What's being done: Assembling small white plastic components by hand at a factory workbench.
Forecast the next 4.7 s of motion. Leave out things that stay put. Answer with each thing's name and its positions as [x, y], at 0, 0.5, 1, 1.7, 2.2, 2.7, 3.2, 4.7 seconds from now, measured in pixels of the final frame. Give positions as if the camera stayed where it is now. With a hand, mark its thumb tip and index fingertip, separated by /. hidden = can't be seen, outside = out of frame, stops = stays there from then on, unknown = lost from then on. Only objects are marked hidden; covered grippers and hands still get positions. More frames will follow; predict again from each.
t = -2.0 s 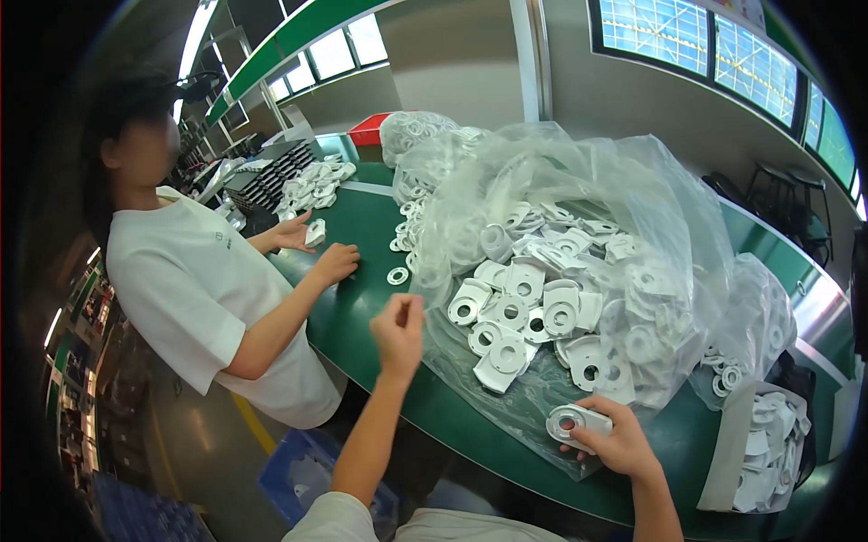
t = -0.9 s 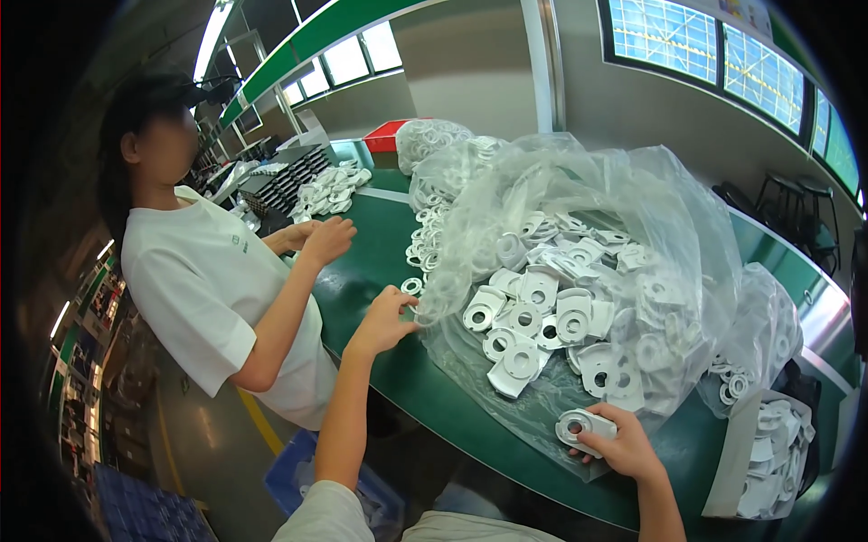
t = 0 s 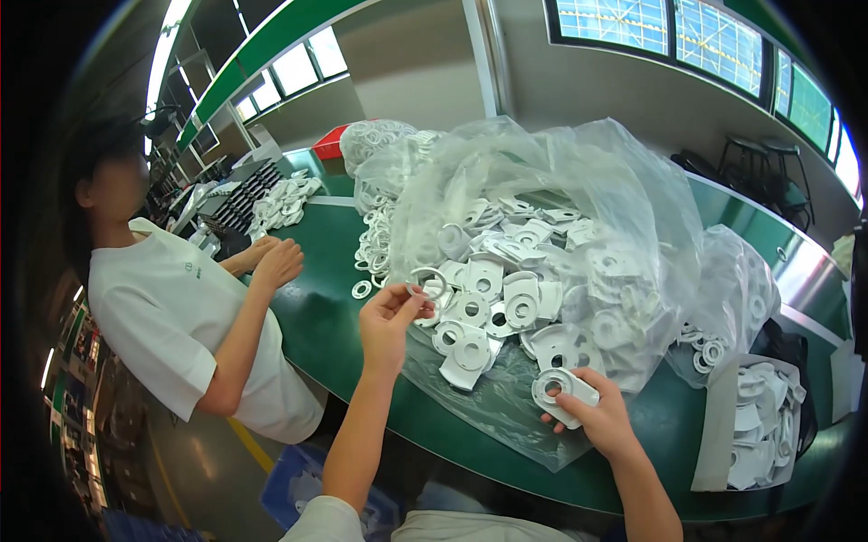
white plastic plate with round hole: [564, 394] [574, 373] [571, 378] [574, 382] [569, 383] [575, 391] [576, 390] hidden
thin white plastic ring: [429, 283] [564, 350] [564, 361] [565, 368] [562, 370] [573, 375] [573, 376] hidden
left hand: [417, 295]/[418, 290] [546, 359]/[552, 351] [547, 368]/[549, 350] [546, 373]/[550, 356] [542, 373]/[548, 366] [558, 376]/[568, 363] [567, 371]/[568, 363] [465, 357]/[454, 329]
right hand: [558, 396]/[554, 384] [577, 373]/[568, 358] [584, 369]/[565, 359] [572, 387]/[567, 360] [566, 389]/[563, 368] [582, 375]/[567, 374] [593, 366]/[577, 381] [798, 415]/[803, 404]

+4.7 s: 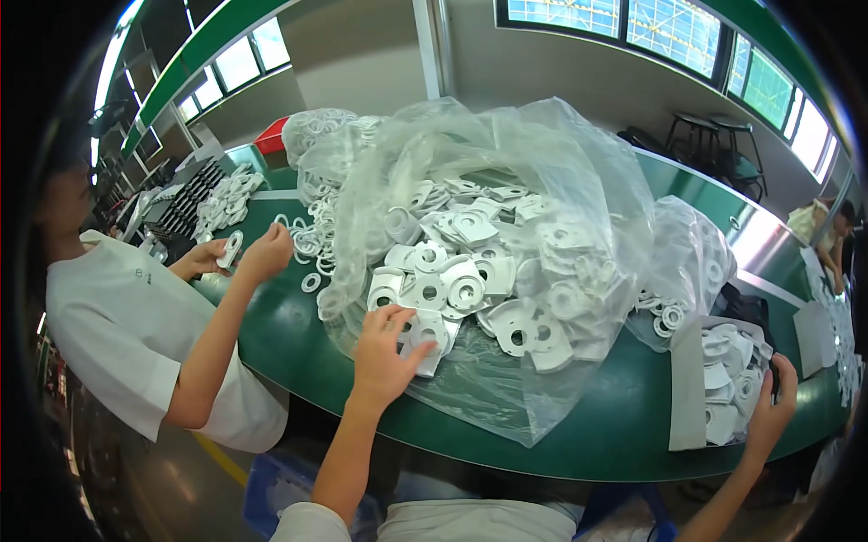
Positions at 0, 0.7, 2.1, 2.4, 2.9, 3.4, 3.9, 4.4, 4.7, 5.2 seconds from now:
white plastic plate with round hole: [426, 341] [432, 342] [541, 355] [542, 350] [561, 343] [526, 379] [523, 382] [533, 360] [540, 355] [545, 353]
white plastic washer disc: hidden [660, 314] [549, 341] [549, 334] [563, 336] [529, 364] [525, 368] [539, 348] [545, 345] [551, 342]
thin white plastic ring: hidden hidden hidden hidden hidden hidden [442, 287] [543, 329] [547, 338] [551, 341]
left hand: [426, 341]/[413, 313] [430, 335]/[430, 320] [542, 341]/[542, 326] [542, 340]/[541, 323] [545, 374]/[568, 348] [388, 303]/[391, 295] [450, 285]/[454, 276] [523, 324]/[523, 324] [528, 334]/[526, 335] [532, 342]/[529, 341]
right hand: [770, 373]/[774, 361] [656, 321]/[659, 311] [558, 355]/[550, 339] [564, 346]/[564, 321] [569, 346]/[559, 335] [536, 362]/[523, 363] [533, 362]/[516, 363] [549, 381]/[535, 334] [551, 377]/[543, 327] [548, 371]/[551, 323]

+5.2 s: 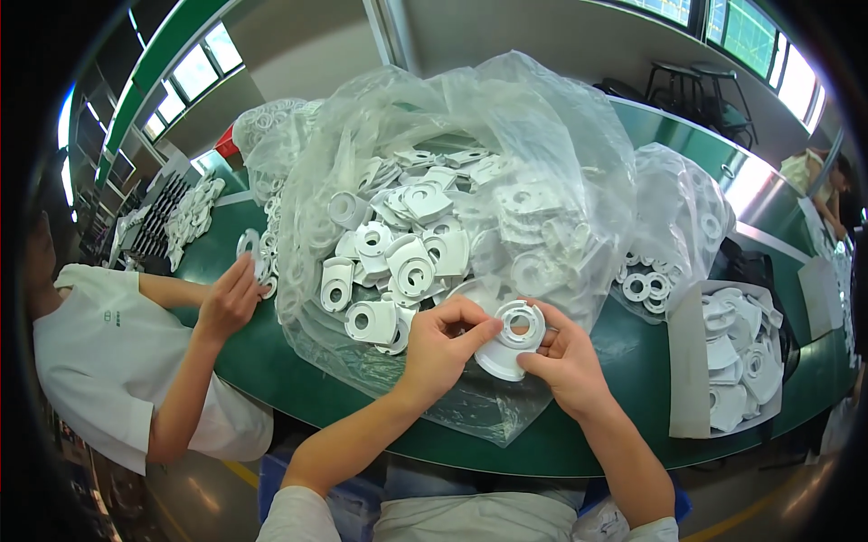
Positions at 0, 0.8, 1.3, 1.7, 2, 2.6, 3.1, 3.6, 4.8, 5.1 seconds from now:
left hand: [496, 327]/[493, 327] [503, 335]/[507, 312] [496, 320]/[494, 307] [500, 318]/[496, 304] [504, 327]/[502, 305] [498, 321]/[505, 305] [492, 317]/[499, 317] [490, 314]/[496, 320] [509, 342]/[514, 318] [502, 337]/[511, 315]
right hand: [518, 360]/[519, 301] [515, 356]/[536, 281] [520, 350]/[523, 293] [518, 340]/[518, 296] [520, 341]/[522, 292] [522, 340]/[522, 301] [521, 343]/[518, 300] [517, 347]/[513, 307] [546, 317]/[515, 320] [529, 332]/[508, 321]

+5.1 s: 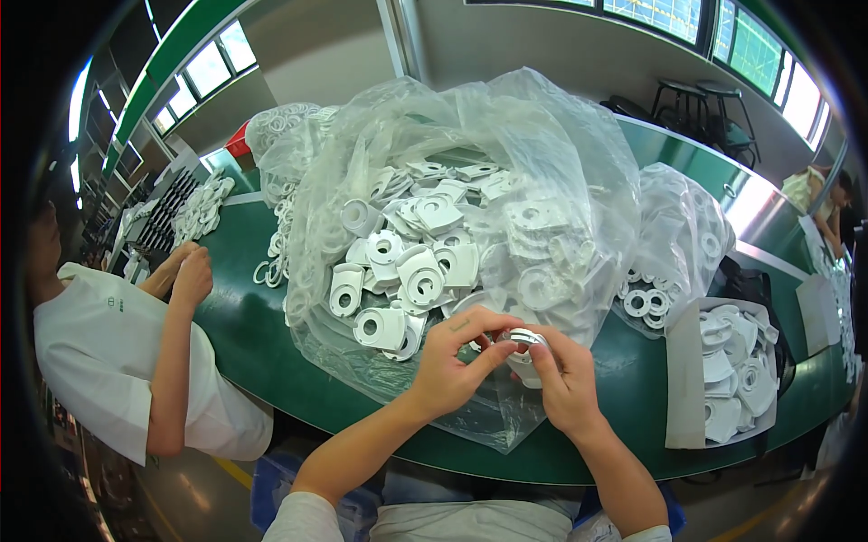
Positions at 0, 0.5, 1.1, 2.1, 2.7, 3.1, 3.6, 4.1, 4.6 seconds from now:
white plastic plate with round hole: [526, 358] [522, 369] [528, 358] [527, 373] [532, 363] [527, 365] [527, 363] [529, 372] [534, 397]
left hand: [509, 347]/[519, 325] [507, 347]/[513, 339] [507, 348]/[515, 336] [510, 374]/[520, 357] [513, 354]/[527, 337] [505, 345]/[513, 336] [504, 337]/[515, 329] [509, 373]/[516, 358] [517, 415]/[517, 399]
right hand: [535, 343]/[516, 332] [530, 348]/[517, 359] [536, 354]/[532, 348] [534, 373]/[533, 361] [537, 353]/[529, 348] [535, 354]/[522, 341] [544, 351]/[526, 338] [528, 381]/[527, 358] [517, 421]/[526, 400]

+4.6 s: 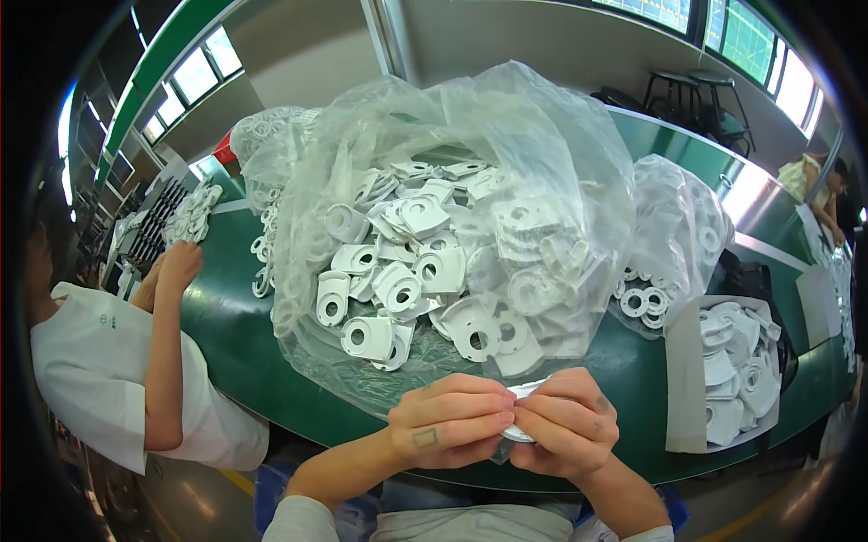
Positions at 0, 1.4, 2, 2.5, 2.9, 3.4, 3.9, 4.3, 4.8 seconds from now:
white plastic plate with round hole: [522, 411] [784, 359] hidden hidden hidden hidden hidden hidden hidden
white plastic plate with round hole: hidden hidden hidden hidden [507, 356] [522, 381] [517, 372] [516, 386] [509, 392]
white plastic washer disc: hidden hidden hidden [647, 305] [649, 309] [589, 332] [513, 356] [512, 374] [503, 381]
left hand: [505, 429]/[504, 415] [513, 386]/[510, 381] [440, 303]/[435, 295] [363, 268]/[362, 266] [480, 340]/[483, 327] [496, 363]/[499, 345] [503, 370]/[513, 339] [398, 359]/[399, 348] [290, 334]/[287, 326]
right hand: [506, 435]/[514, 414] [783, 369]/[788, 353] [790, 368]/[794, 345] [638, 311]/[640, 299] [644, 308]/[646, 301] [516, 357]/[500, 353] [521, 353]/[520, 337] [518, 367]/[500, 367] [506, 375]/[492, 378]

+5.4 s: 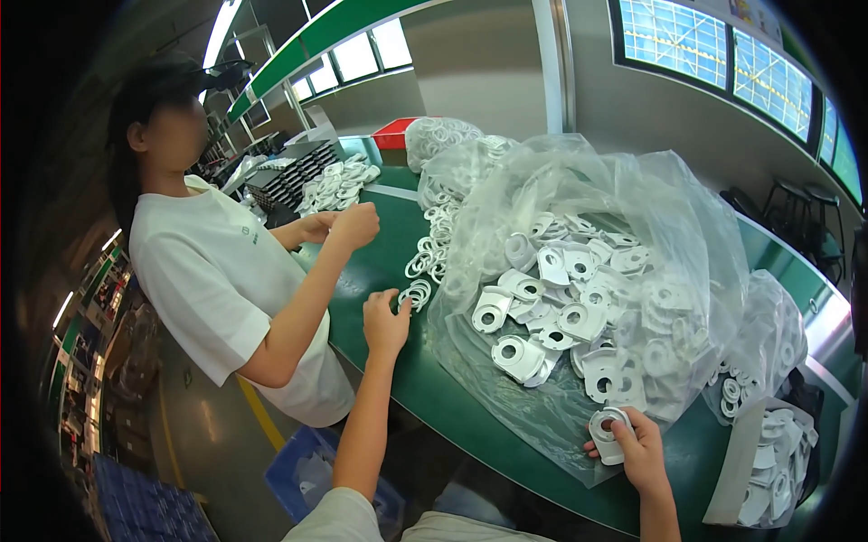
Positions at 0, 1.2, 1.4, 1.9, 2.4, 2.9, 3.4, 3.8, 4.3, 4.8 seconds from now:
white plastic plate with round hole: [612, 435] [627, 420] [632, 416] [636, 414] [633, 414] [640, 412] [643, 411] [647, 409] [644, 419] [641, 421]
white plastic washer disc: [609, 424] [628, 407] [633, 403] [637, 401] [635, 399] [642, 399] [647, 396] [650, 396] [647, 406] [644, 409]
thin white plastic ring: [406, 301] [599, 339] [624, 352] [632, 357] [643, 396] [642, 396] [647, 395] [651, 394] [648, 403] [646, 404]
small bunch of white plastic rings: [416, 294] [426, 327] stops
left hand: [408, 301]/[398, 294] [586, 336]/[584, 327] [617, 346]/[615, 342] [613, 366]/[625, 354] [610, 418]/[642, 411] [611, 423]/[639, 411] [611, 427]/[639, 416] [614, 415]/[647, 414] [634, 401]/[643, 393] [632, 402]/[637, 395]
right hand: [615, 420]/[601, 420] [645, 398]/[621, 395] [659, 396]/[626, 392] [663, 397]/[628, 390] [663, 399]/[636, 389] [663, 398]/[641, 386] [662, 403]/[645, 386] [665, 403]/[649, 386] [668, 401]/[645, 400] [661, 405]/[644, 400]

